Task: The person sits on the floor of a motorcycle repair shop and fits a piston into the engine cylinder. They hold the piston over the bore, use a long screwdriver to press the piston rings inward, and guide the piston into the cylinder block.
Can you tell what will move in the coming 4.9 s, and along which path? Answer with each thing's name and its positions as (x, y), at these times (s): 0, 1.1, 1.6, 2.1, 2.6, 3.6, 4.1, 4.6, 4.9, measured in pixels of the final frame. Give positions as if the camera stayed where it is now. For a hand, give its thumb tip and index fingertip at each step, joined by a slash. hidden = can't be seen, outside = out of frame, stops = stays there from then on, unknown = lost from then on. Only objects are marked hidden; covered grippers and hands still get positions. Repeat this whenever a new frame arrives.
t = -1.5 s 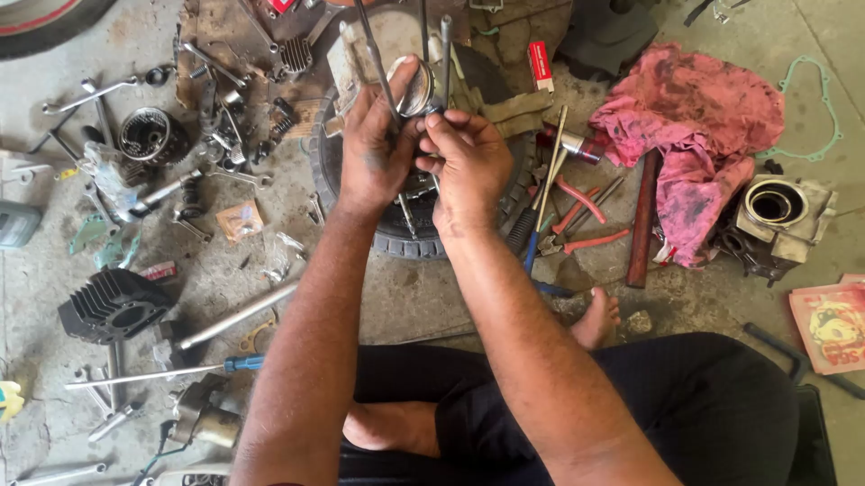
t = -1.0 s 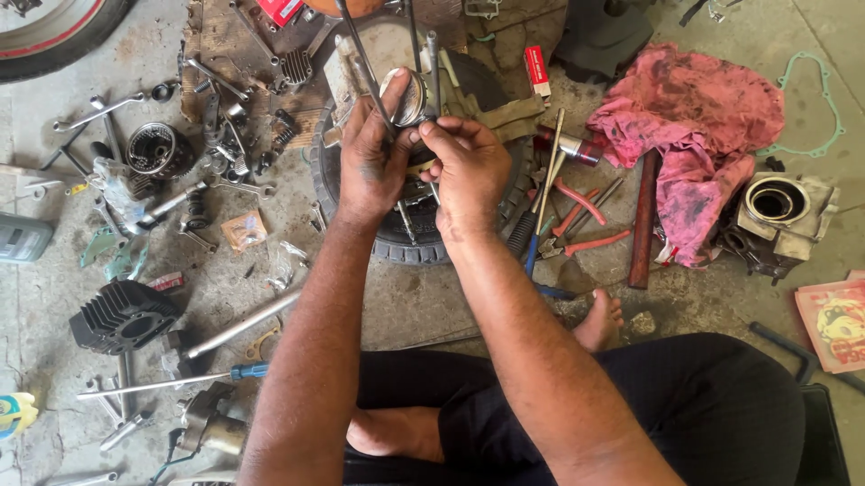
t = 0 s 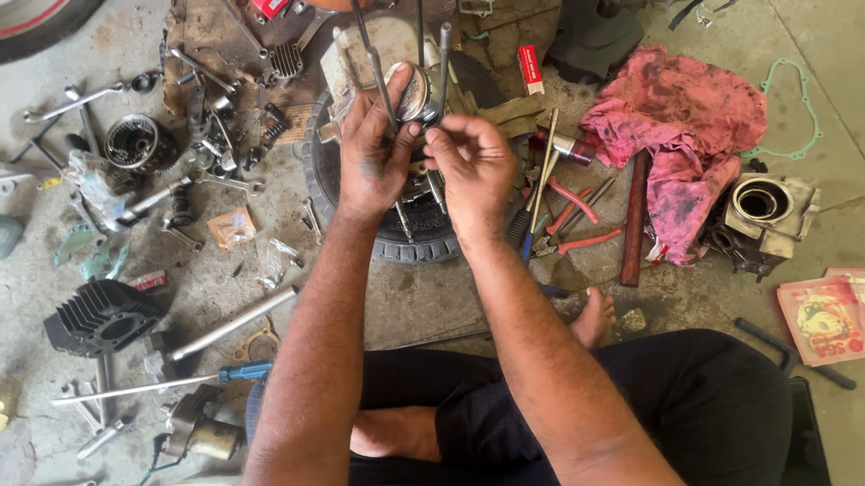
left hand: (419, 126)/(404, 69) (427, 125)/(412, 70) (422, 120)/(411, 67) (432, 125)/(409, 66) (424, 124)/(403, 55) (425, 119)/(402, 58) (433, 124)/(402, 55) stops
right hand: (435, 133)/(444, 120) (438, 118)/(435, 119) (435, 115)/(439, 114) (431, 144)/(434, 117) (432, 152)/(429, 114) (440, 122)/(450, 112) (435, 118)/(442, 117) (443, 125)/(439, 108) (439, 118)/(452, 109)

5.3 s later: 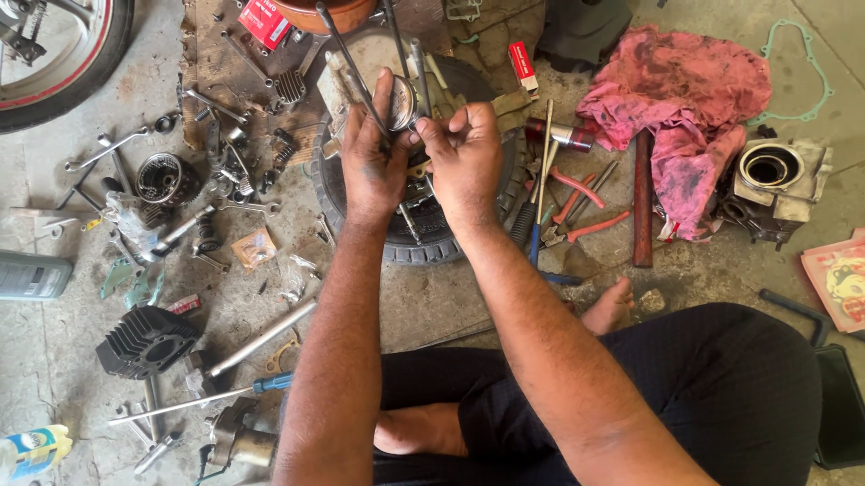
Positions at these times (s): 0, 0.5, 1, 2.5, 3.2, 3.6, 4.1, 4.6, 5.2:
right hand: (422, 119)/(452, 126) (425, 122)/(449, 139) (424, 125)/(440, 132) (423, 122)/(439, 128) (417, 125)/(421, 116) (423, 128)/(434, 116) (423, 119)/(437, 116) (428, 130)/(434, 116) (430, 130)/(439, 108)

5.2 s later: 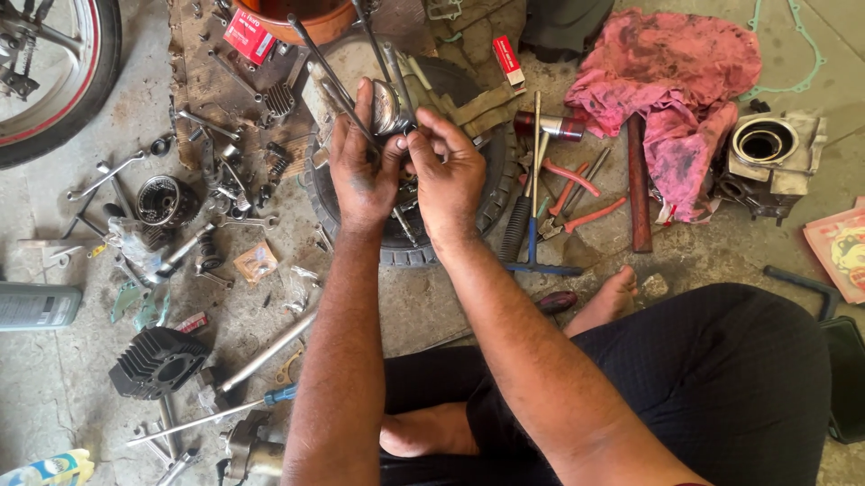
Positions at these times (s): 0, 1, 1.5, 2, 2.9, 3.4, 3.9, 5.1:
round metal piston: (384, 108) (385, 108) (386, 107) (383, 107) (383, 106) (383, 105) (379, 104) (365, 113)
left hand: (410, 137)/(363, 84) (409, 138)/(365, 83) (406, 134)/(367, 84) (393, 130)/(363, 84) (390, 132)/(364, 86) (398, 134)/(364, 86) (404, 132)/(359, 79) (395, 132)/(336, 84)
right hand: (412, 134)/(419, 111) (410, 130)/(425, 120) (406, 126)/(424, 125) (400, 126)/(409, 121) (403, 131)/(407, 122) (405, 135)/(407, 119) (402, 148)/(402, 123) (501, 181)/(491, 162)

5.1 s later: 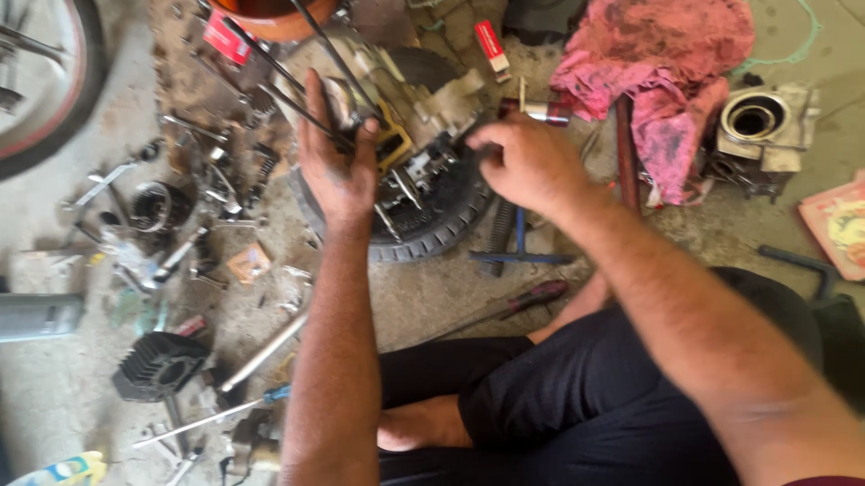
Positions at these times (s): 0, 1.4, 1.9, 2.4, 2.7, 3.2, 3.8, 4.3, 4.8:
round metal piston: (339, 104) (330, 104) (330, 104) (336, 102) (335, 98) (336, 78) hidden hidden (329, 93)
long screwdriver with purple and black handle: (487, 316) (567, 230) (516, 224) (501, 239) (510, 220) (528, 199) (532, 193) (536, 188) (452, 246)
left hand: (372, 122)/(307, 74) (370, 129)/(301, 79) (367, 128)/(301, 78) (368, 128)/(307, 75) (362, 128)/(303, 82) (367, 104)/(301, 60) (392, 86)/(365, 72) (386, 105)/(341, 54) (354, 122)/(298, 71)
right hand: (486, 168)/(474, 149) (663, 302)/(639, 253) (608, 299)/(591, 245) (594, 310)/(558, 288) (605, 271)/(573, 266) (611, 202)/(586, 206) (512, 216)/(490, 223) (536, 238)/(518, 241) (519, 332)/(512, 300)

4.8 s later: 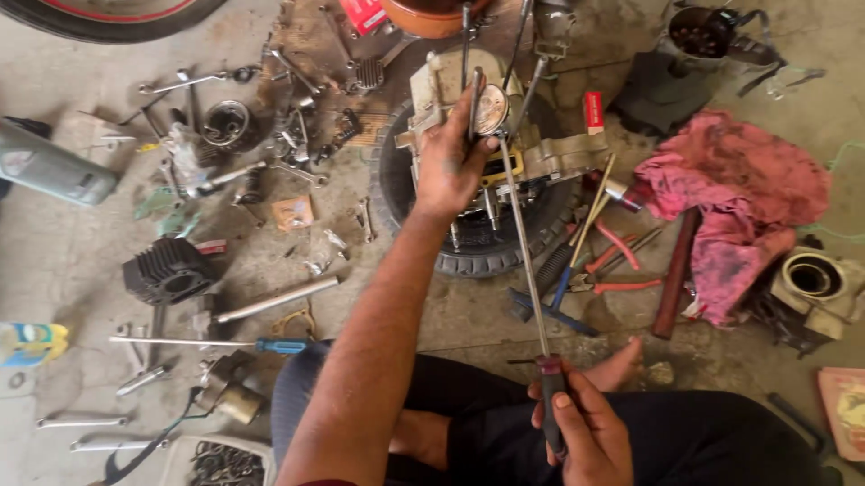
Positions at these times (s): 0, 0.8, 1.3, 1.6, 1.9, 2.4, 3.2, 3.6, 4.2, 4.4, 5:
long screwdriver with purple and black handle: (532, 290) (530, 301) (537, 306) (534, 310) (528, 306) (538, 310) (533, 309) (526, 312) (531, 290) (530, 292) (538, 291)
left hand: (494, 142)/(477, 79) (491, 137)/(473, 72) (491, 136)/(474, 74) (484, 139)/(472, 75) (481, 139)/(471, 76) (482, 138)/(473, 77) (483, 142)/(475, 79) (487, 141)/(478, 81) (481, 139)/(464, 80) stops
right hand: (560, 396)/(557, 362) (551, 395)/(536, 361) (544, 414)/(539, 366) (535, 409)/(535, 358) (529, 409)/(529, 358) (567, 416)/(547, 368) (556, 410)/(536, 357) (534, 415)/(543, 354) (537, 416)/(570, 336) (539, 411)/(572, 332) (547, 412)/(564, 346)

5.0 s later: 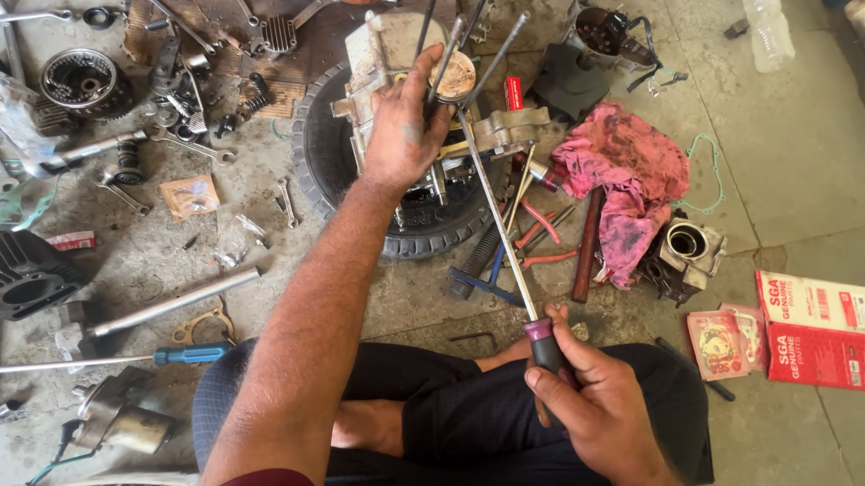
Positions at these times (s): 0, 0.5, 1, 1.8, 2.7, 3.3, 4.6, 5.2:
round metal piston: (453, 76) (454, 77) (451, 71) (428, 96) (434, 90) (425, 90) stops
left hand: (447, 111)/(436, 46) (450, 112)/(439, 46) (446, 106)/(426, 36) (426, 130)/(400, 77) (434, 123)/(409, 64) (427, 124)/(398, 66) (424, 122)/(392, 64) (420, 124)/(390, 55)
right hand: (533, 380)/(540, 317) (557, 365)/(533, 317) (544, 356)/(533, 309) (538, 357)/(529, 308) (536, 341)/(529, 306) (541, 345)/(529, 312) (550, 350)/(524, 312) (555, 351)/(520, 314)

